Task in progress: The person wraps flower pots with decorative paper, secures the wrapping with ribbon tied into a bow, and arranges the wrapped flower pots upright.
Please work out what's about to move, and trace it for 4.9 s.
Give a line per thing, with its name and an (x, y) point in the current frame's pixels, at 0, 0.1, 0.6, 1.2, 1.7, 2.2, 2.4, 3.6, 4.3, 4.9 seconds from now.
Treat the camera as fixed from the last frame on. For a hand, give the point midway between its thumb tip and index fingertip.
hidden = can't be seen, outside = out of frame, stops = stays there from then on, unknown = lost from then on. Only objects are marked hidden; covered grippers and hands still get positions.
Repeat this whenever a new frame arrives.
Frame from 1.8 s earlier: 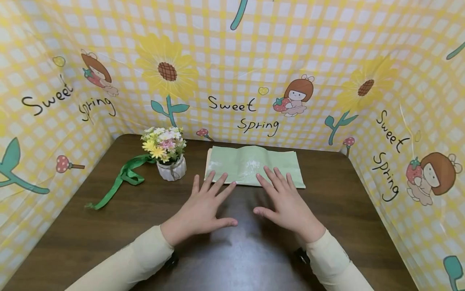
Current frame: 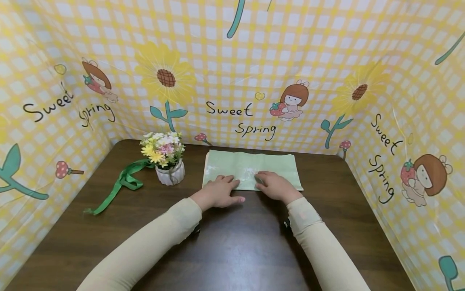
green and beige wrapping paper: (251, 170) (251, 170) (251, 170) (253, 172) (258, 176) (260, 185) (261, 187) (263, 191) (266, 192) (266, 192)
left hand: (235, 188) (234, 189) (233, 192) (233, 191) (243, 203) (237, 206) (236, 206) (237, 192) (243, 202) (243, 203)
right hand: (247, 179) (247, 180) (250, 179) (252, 184) (251, 190) unknown

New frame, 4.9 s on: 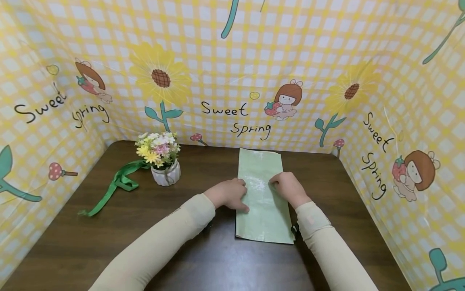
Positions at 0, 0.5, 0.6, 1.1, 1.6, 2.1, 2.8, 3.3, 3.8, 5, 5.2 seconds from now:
green and beige wrapping paper: (262, 191) (263, 191) (263, 192) (263, 191) (263, 191) (263, 194) (261, 195) (263, 192) (252, 194) (236, 198) (236, 197)
left hand: (239, 202) (239, 202) (239, 202) (238, 201) (242, 191) (279, 192) (277, 188) (271, 174) (231, 159) (180, 195) (180, 193)
right hand: (264, 181) (281, 193) (281, 196) (282, 202) (282, 202) (282, 201) (282, 202) (282, 202) (282, 203) (268, 197) (268, 197)

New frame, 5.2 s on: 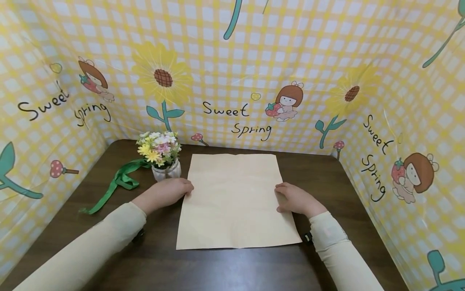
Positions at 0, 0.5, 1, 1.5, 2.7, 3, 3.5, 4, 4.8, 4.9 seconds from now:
white pot with flowers: (163, 158) (163, 158) (163, 158) (163, 158) (163, 158) (163, 158) (164, 154) (212, 150) (236, 173) (237, 173)
left hand: (181, 193) (189, 195) (182, 199) (183, 195) (159, 163) (158, 164) (160, 157) (206, 154) (229, 176) (229, 176)

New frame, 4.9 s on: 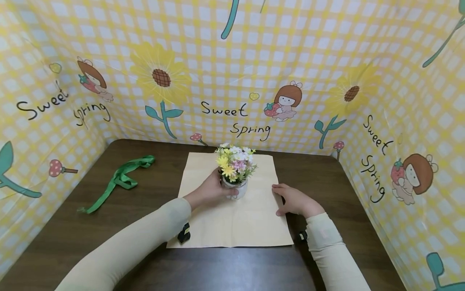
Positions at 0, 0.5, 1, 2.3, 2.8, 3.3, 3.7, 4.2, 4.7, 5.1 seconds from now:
green and beige wrapping paper: (231, 202) (230, 203) (224, 203) (223, 198) (223, 198) (223, 198) (223, 198) (222, 198) (219, 202) (218, 204)
white pot with flowers: (235, 173) (234, 174) (229, 174) (257, 179) (259, 182) (260, 183) (259, 185) stops
left hand: (227, 176) (224, 181) (219, 182) (239, 184) (242, 185) (236, 180) (184, 174) (173, 176) stops
right hand: (265, 199) (264, 199) (259, 201) (244, 175) (245, 184) (243, 184) stops

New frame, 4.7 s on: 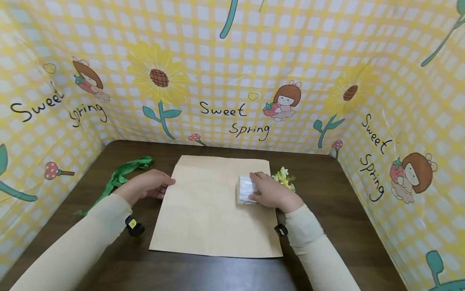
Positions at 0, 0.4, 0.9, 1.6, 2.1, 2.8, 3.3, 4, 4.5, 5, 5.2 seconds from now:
green and beige wrapping paper: (219, 203) (218, 205) (219, 204) (225, 198) (223, 199) (241, 199) (248, 194) (247, 195) (247, 191) (249, 193) (249, 194)
white pot with flowers: (258, 188) (257, 188) (253, 185) (254, 186) (254, 186) (265, 186) (270, 179) (278, 169) (278, 194) (280, 187) (280, 188)
left hand: (169, 183) (170, 179) (181, 167) (193, 152) (185, 150) (249, 156) (250, 165) (242, 181) (244, 180) (241, 181) (240, 182)

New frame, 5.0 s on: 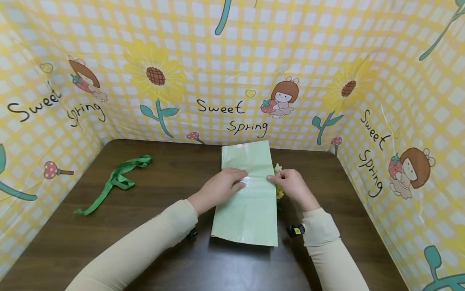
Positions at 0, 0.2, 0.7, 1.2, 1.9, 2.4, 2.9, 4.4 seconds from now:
green and beige wrapping paper: (246, 191) (247, 192) (249, 190) (250, 189) (243, 187) (241, 185) stops
white pot with flowers: (278, 184) (278, 185) (275, 175) (264, 157) (252, 157) (240, 155) stops
left hand: (239, 179) (238, 180) (239, 180) (238, 182) (235, 189) (232, 188) (185, 184) (217, 185)
right hand: (265, 182) (263, 182) (270, 172) (246, 174) (241, 182) (235, 183) stops

